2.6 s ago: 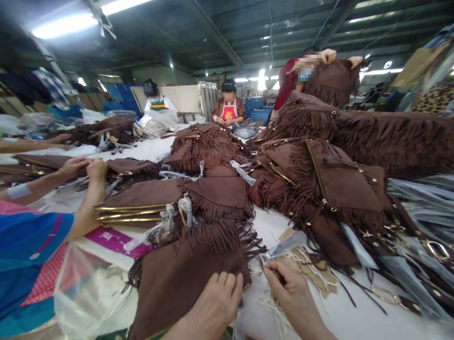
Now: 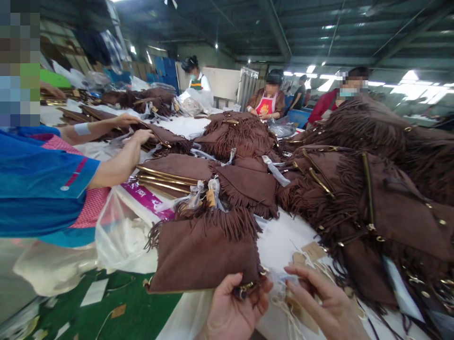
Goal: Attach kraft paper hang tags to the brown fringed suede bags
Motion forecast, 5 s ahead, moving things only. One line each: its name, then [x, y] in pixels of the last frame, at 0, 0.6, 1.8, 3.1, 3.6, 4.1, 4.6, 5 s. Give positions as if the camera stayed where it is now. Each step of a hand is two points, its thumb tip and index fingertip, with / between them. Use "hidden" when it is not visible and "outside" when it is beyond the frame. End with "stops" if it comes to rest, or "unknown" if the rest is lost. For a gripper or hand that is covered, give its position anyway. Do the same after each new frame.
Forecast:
brown fringed suede bag: [206, 253] [204, 255] [205, 254] [201, 244] [201, 245] [202, 246] [202, 247] [200, 251]
left hand: [244, 276]/[259, 272] [244, 280]/[261, 277] [243, 282]/[262, 279] [264, 271]/[281, 286] unknown
right hand: [290, 284]/[285, 273] [283, 281]/[279, 274] [278, 276]/[277, 283] [280, 292]/[276, 289] unknown

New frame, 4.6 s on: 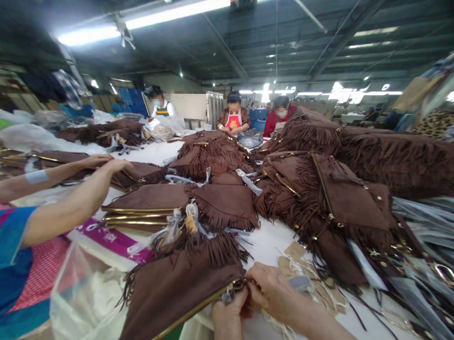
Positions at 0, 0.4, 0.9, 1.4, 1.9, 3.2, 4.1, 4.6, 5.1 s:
brown fringed suede bag: [184, 283] [183, 289] [183, 293] stops
left hand: [245, 285]/[243, 291] [248, 291]/[241, 292] [237, 294]/[242, 296] [238, 298]/[241, 296] [240, 300]/[244, 298] [239, 301]/[241, 299] [238, 300]/[242, 298] [236, 299]/[242, 304] [237, 299]/[243, 299]
right hand: [253, 284]/[248, 287] [251, 291]/[246, 296] [250, 292]/[249, 301] [256, 301]/[246, 299] [252, 288]/[248, 297] [253, 296]/[249, 296] [252, 293]/[247, 300] [254, 296]/[247, 302] [252, 293]/[250, 307]

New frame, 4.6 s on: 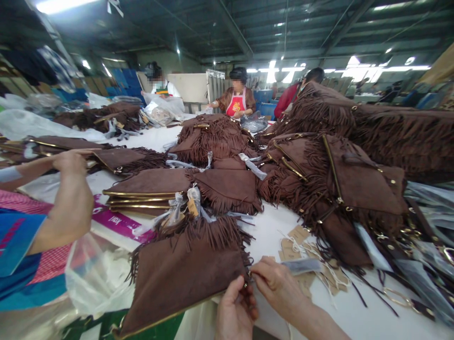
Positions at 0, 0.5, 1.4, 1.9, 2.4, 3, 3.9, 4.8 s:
brown fringed suede bag: [189, 271] [189, 271] [188, 269] [189, 269] [189, 267] [179, 261] [178, 262] [186, 265]
left hand: [239, 277]/[245, 281] [240, 277]/[246, 277] [241, 276]/[246, 276] [242, 277]/[248, 276] [240, 274]/[247, 275] [244, 272]/[239, 272] [238, 270]/[237, 279] [250, 316]/[248, 317]
right hand: [257, 275]/[250, 280] [255, 272]/[253, 285] [257, 273]/[250, 279] [258, 273]/[250, 277] [255, 272]/[251, 277] [251, 265]/[245, 268] [246, 269]/[244, 274] [258, 281]/[256, 287]

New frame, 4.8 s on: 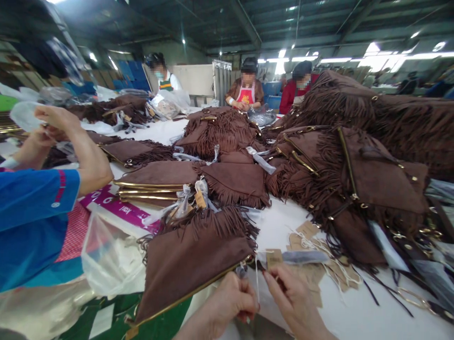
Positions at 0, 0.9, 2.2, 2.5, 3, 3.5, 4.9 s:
kraft paper hang tag with string: [274, 259] [267, 261] [264, 263] [279, 269] [286, 273] [284, 282] [278, 291]
left hand: [258, 307]/[256, 308] [261, 275]/[261, 281] [253, 276]/[255, 277] [264, 289]/[265, 292] [277, 297]/[273, 302] [275, 299]/[276, 310] [275, 294]/[274, 310]
right hand: [266, 274]/[264, 280] [263, 286]/[266, 299] [267, 261]/[265, 254] [276, 258]/[279, 268] [281, 259]/[284, 268] [284, 274]/[276, 262] [266, 281]/[274, 295]

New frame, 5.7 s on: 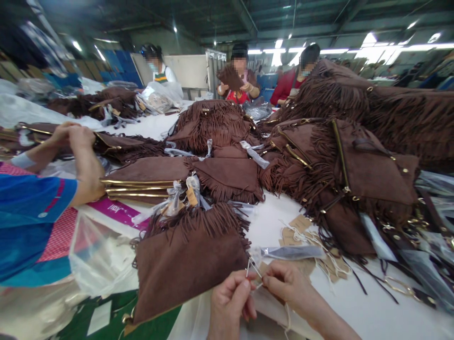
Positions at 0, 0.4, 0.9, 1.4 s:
kraft paper hang tag with string: [265, 278] [265, 280] [258, 278] [253, 278]
left hand: [249, 276]/[254, 286] [254, 283]/[258, 290] [283, 330]/[288, 303] [260, 305]/[263, 283]
right hand: [265, 279]/[269, 288] [272, 279]/[266, 274] [258, 276]/[256, 263] [259, 308]/[252, 260]

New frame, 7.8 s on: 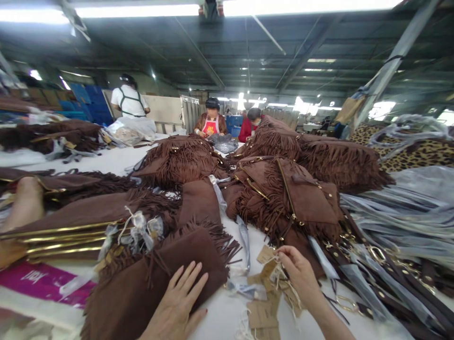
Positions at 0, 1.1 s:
kraft paper hang tag with string: [272, 270] [265, 265]
left hand: [200, 304]/[208, 276] [261, 262]/[256, 250]
right hand: [279, 251]/[275, 255] [275, 270]/[271, 258]

